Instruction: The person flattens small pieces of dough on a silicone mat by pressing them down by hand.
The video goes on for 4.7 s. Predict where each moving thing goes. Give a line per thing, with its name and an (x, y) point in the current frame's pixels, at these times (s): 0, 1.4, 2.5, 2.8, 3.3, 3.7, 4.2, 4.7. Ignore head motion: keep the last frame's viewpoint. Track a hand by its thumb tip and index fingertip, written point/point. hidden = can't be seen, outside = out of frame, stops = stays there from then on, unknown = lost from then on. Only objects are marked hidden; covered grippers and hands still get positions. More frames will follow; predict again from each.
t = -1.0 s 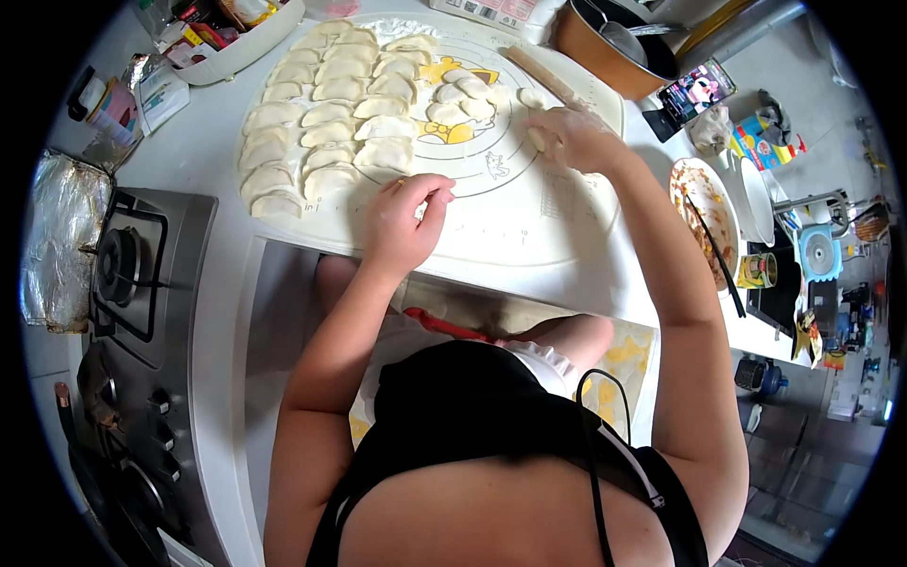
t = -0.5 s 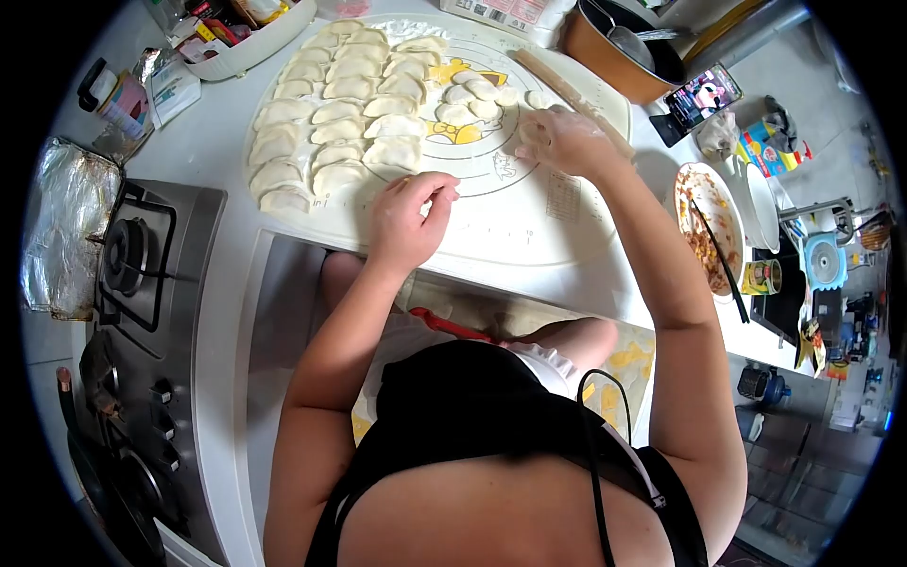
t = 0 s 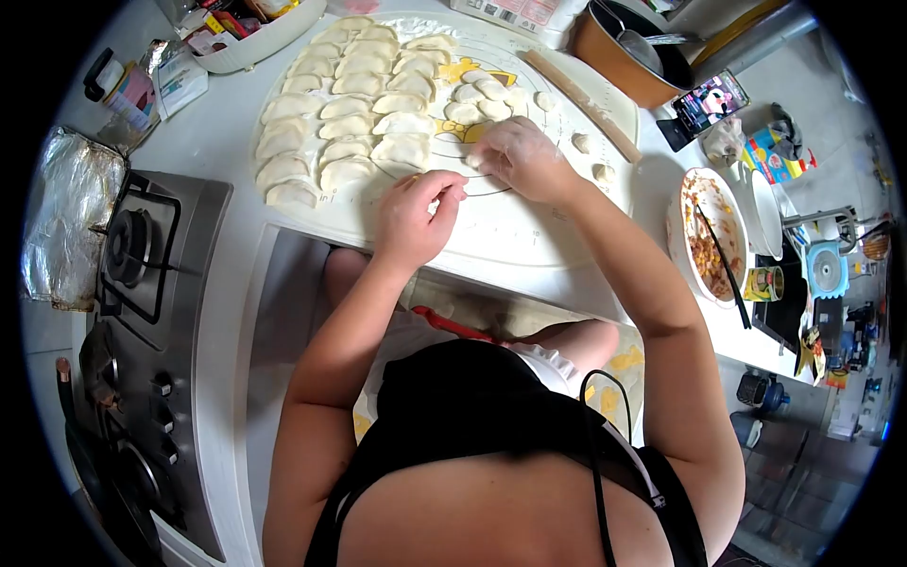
small dough piece: (475, 160) (515, 189) hidden hidden (529, 194) (532, 186) (499, 118) (499, 118)
right hand: (482, 162)/(475, 149) (510, 206)/(519, 176) (469, 203)/(463, 145) (468, 209)/(461, 146) (515, 161)/(509, 142) (528, 194)/(526, 170) (529, 136)/(528, 124) (673, 105)/(671, 83)

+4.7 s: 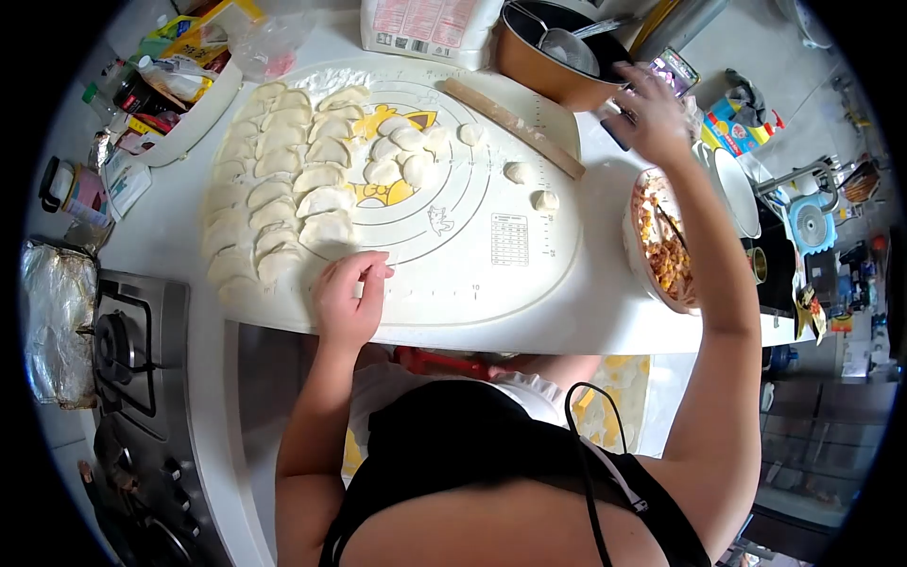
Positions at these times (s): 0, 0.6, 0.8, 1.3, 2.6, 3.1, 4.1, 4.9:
small dough piece: (519, 173) (519, 173) (519, 173) (493, 165) (460, 249) (455, 246) (458, 250) hidden
right hand: (610, 106)/(604, 82) (646, 101)/(647, 83) (533, 181)/(530, 160) (495, 168)/(496, 151) (454, 257)/(456, 226) (450, 256)/(449, 232) (459, 258)/(455, 240) (404, 280)/(388, 231)

